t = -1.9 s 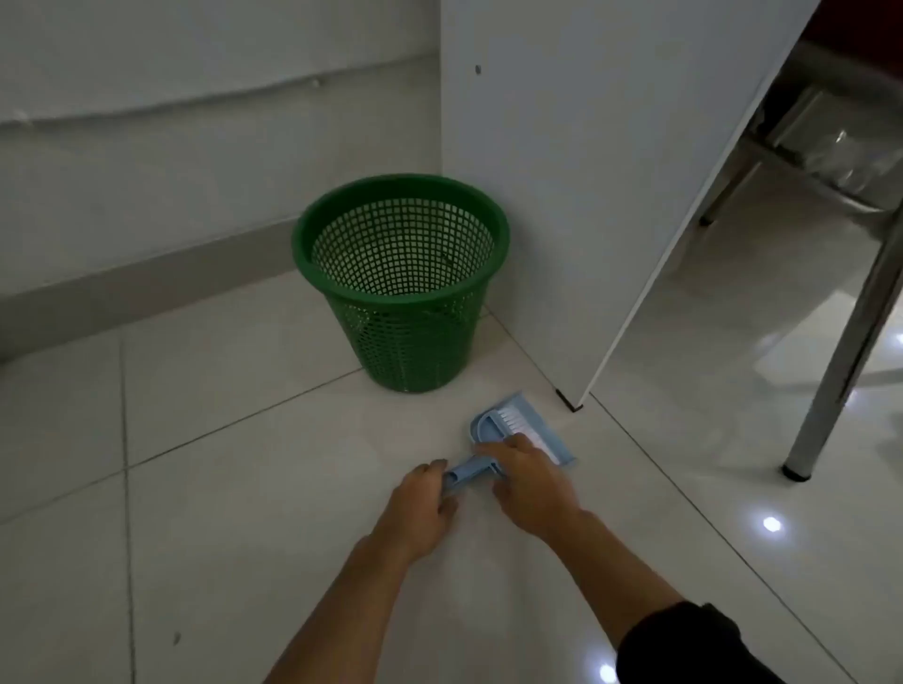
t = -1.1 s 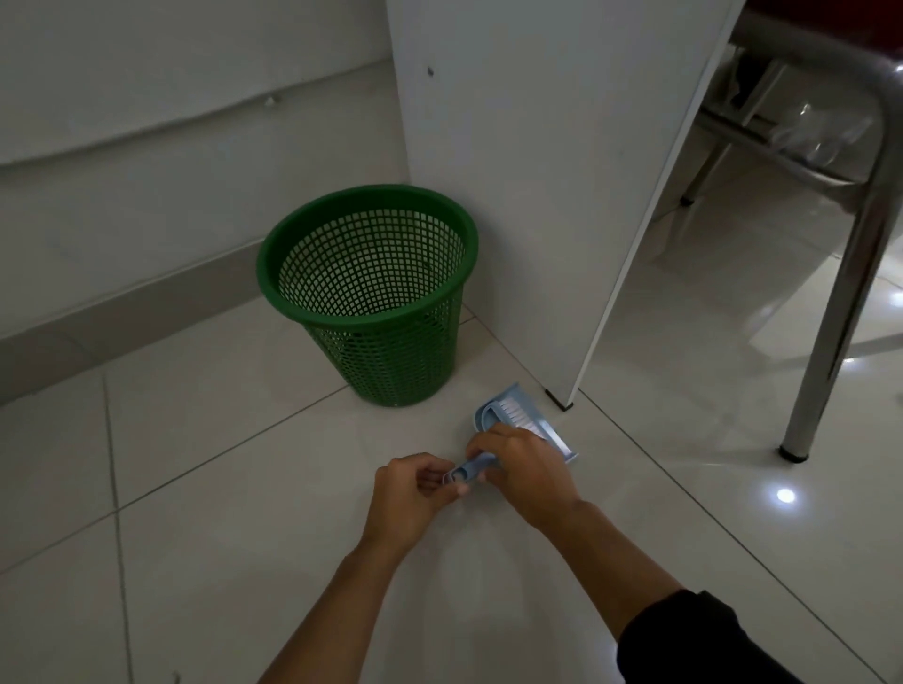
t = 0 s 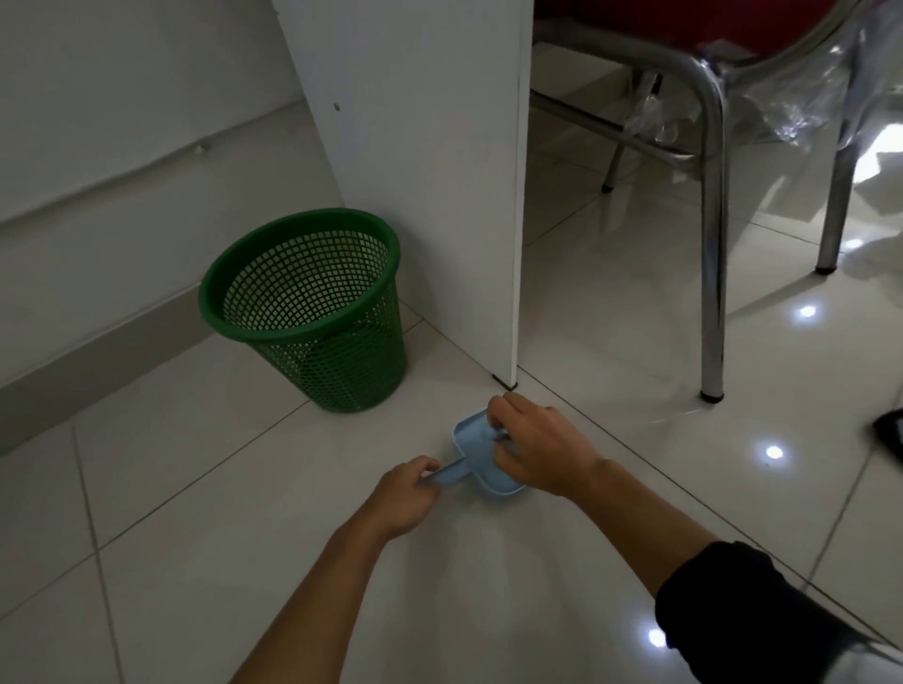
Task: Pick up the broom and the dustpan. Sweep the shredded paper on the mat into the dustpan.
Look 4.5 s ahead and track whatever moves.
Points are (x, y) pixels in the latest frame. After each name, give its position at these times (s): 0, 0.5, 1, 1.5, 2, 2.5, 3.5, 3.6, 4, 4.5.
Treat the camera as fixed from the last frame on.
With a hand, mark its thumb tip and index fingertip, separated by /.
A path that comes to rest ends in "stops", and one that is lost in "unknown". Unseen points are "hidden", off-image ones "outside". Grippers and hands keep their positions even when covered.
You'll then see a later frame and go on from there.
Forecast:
light blue dustpan: (483, 454) (581, 455) outside outside outside outside outside outside outside outside
small blue hand broom: (501, 434) (623, 434) outside outside outside outside outside outside outside outside
left hand: (436, 479)/(442, 469) (545, 473)/(536, 478) (894, 516)/(877, 517) outside outside (898, 415)/(876, 426) (894, 411)/(899, 407) (900, 413)/outside (902, 413)/outside (877, 405)/(883, 397)
right hand: (499, 438)/(498, 427) (672, 451)/(663, 438) outside outside outside outside outside outside outside outside

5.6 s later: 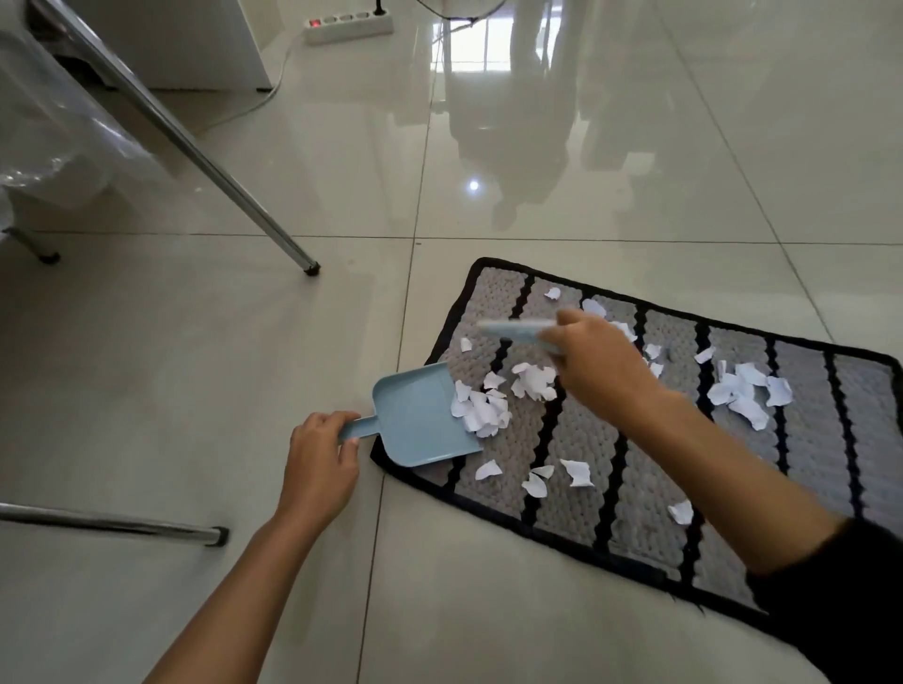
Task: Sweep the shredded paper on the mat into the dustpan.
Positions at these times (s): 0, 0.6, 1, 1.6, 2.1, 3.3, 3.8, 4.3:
light blue dustpan: (423, 416) (440, 398) (451, 411) (442, 426) (418, 432) (421, 438) (451, 450) (465, 448)
small blue hand broom: (516, 331) (600, 319) (552, 358) (509, 373) (466, 324) (525, 386) (557, 413) (549, 420)
white shredded paper: (543, 391) (537, 390) (515, 403) (465, 421) (425, 436) (438, 439) (466, 451) (483, 455)
left hand: (348, 435)/(358, 412) (371, 416)/(379, 393) (379, 423)/(388, 401) (371, 452)/(380, 428) (343, 464)/(355, 446) (341, 455)/(352, 430) (374, 466)/(385, 437) (391, 465)/(400, 436)
right hand: (547, 340)/(543, 342) (611, 343)/(615, 343) (563, 377)/(562, 385) (519, 389)/(516, 398) (481, 334)/(492, 344) (554, 382)/(552, 386) (573, 481)/(574, 449) (559, 466)/(562, 464)

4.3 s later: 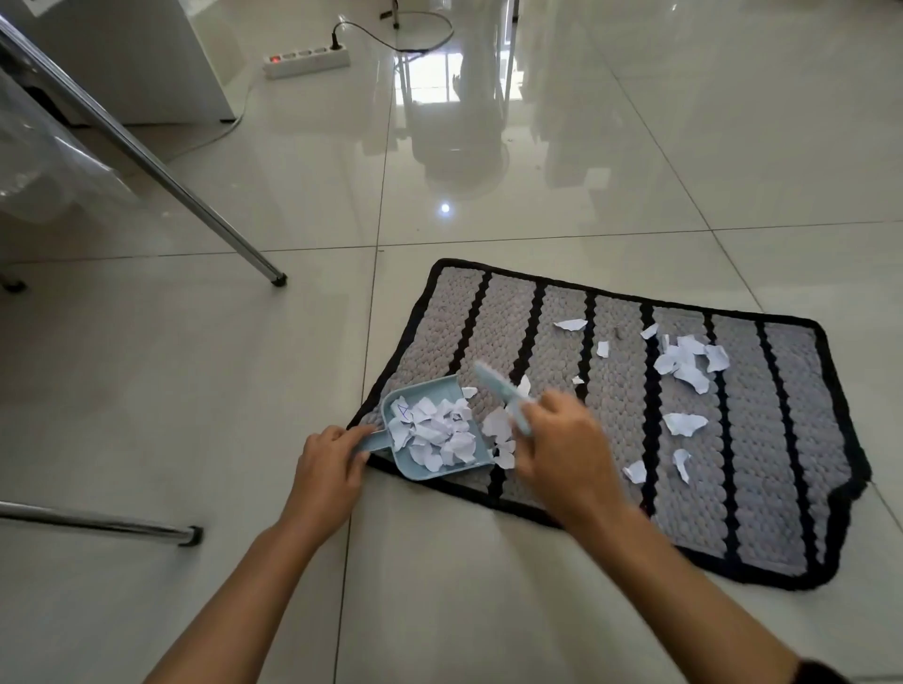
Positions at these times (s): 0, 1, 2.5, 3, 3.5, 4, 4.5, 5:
light blue dustpan: (432, 429) (439, 435) (473, 454) (479, 449) (531, 420) (536, 414) (517, 409) (539, 403)
small blue hand broom: (502, 389) (512, 373) (523, 426) (539, 444) (591, 341) (588, 375) (576, 383) (669, 338)
white shredded paper: (446, 430) (445, 434) (477, 463) (483, 456) (531, 421) (540, 414) (528, 408) (537, 406)
left hand: (361, 449)/(369, 422) (369, 455)/(378, 427) (399, 470)/(404, 443) (409, 467)/(416, 446) (468, 438)/(472, 419) (475, 434)/(478, 413) (457, 429)/(457, 407) (477, 416)/(482, 395)
right hand: (514, 430)/(517, 429) (523, 397)/(525, 403) (536, 421)/(542, 454) (536, 452)/(535, 457) (610, 359)/(605, 357) (612, 385)/(608, 388) (592, 382)/(594, 392) (686, 351)/(684, 355)

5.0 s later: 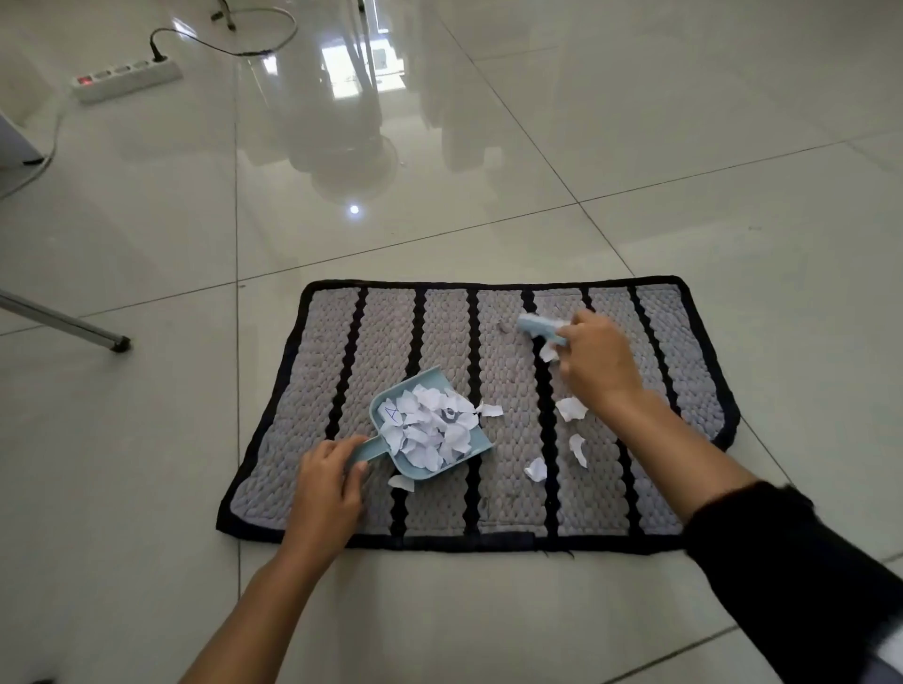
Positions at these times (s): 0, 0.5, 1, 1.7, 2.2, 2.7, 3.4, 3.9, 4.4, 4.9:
light blue dustpan: (426, 424) (429, 433) (431, 445) (435, 456) (461, 481) (459, 477) (452, 477) (421, 484) (330, 551) (333, 547)
small blue hand broom: (542, 327) (541, 377) (491, 405) (516, 397) (504, 437) (574, 408) (542, 421) (451, 456) (432, 454) (354, 513)
white shredded paper: (429, 426) (443, 432) (434, 449) (443, 464) (462, 486) (468, 468) (457, 468) (415, 493) (331, 536) (336, 535)
left hand: (361, 457)/(365, 431) (361, 465)/(365, 438) (360, 474)/(366, 444) (360, 482)/(368, 452) (386, 497)/(394, 466) (385, 499)/(391, 469) (380, 502)/(387, 472) (349, 519)/(359, 493) (248, 615)/(259, 578) (257, 613)/(270, 572)
right hand: (559, 338)/(560, 341) (557, 391)/(555, 390) (508, 414)/(509, 434) (527, 417)/(527, 416) (521, 448)/(529, 471) (601, 426)/(603, 434) (557, 405)/(551, 429) (458, 448)/(467, 468) (444, 441)/(452, 455) (350, 511)/(360, 523)

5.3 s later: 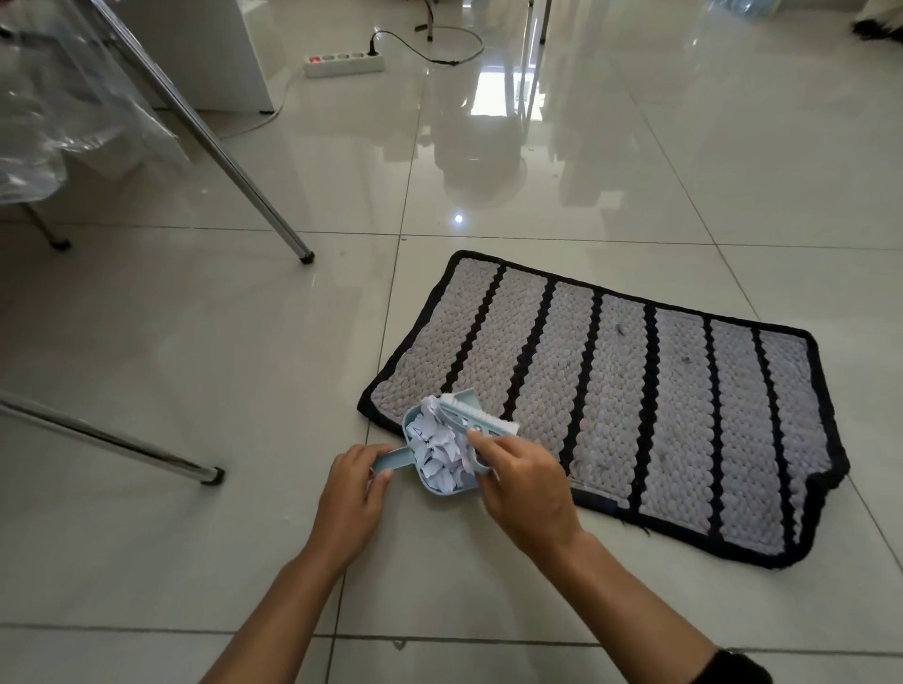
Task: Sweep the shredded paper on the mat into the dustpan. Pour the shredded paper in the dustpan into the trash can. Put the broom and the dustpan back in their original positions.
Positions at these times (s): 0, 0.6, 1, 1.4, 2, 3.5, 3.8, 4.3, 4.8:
light blue dustpan: (447, 444) (345, 457) (71, 636) outside outside outside outside outside outside
small blue hand broom: (476, 420) (351, 442) outside hidden hidden outside outside outside outside
white shredded paper: (442, 446) (338, 461) (86, 622) outside outside outside stops
left hand: (391, 467)/(395, 446) (242, 535)/(258, 495) outside unknown
right hand: (481, 470)/(470, 439) (353, 510)/(345, 474) outside unknown

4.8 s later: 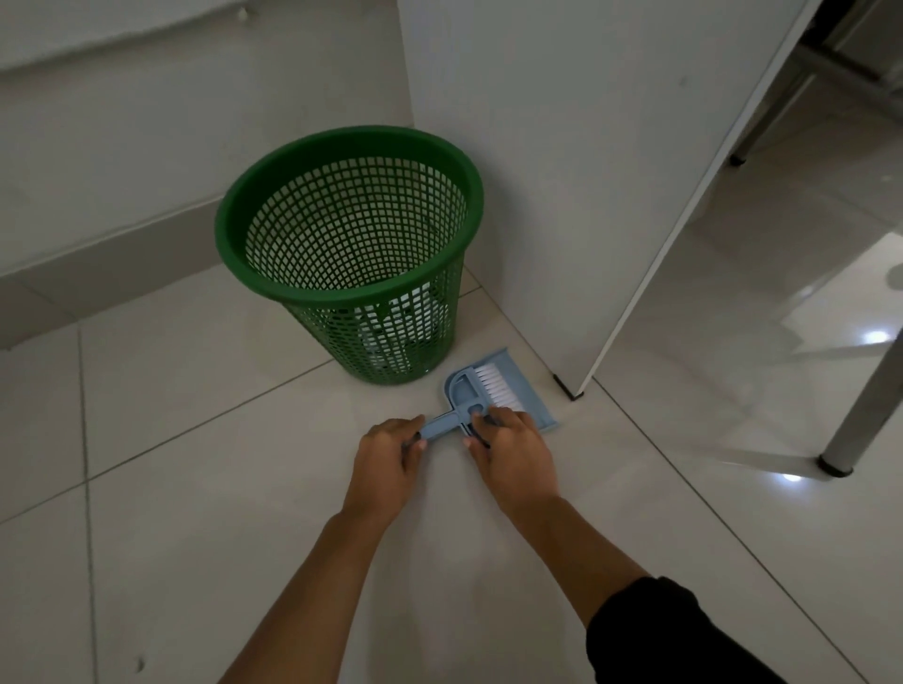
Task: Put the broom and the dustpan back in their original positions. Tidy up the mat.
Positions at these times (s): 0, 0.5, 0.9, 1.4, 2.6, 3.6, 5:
left hand: (419, 439)/(422, 411) (438, 472)/(450, 441) (825, 570)/(807, 536) outside outside outside outside
right hand: (467, 433)/(475, 408) (565, 452)/(551, 422) outside outside outside outside outside

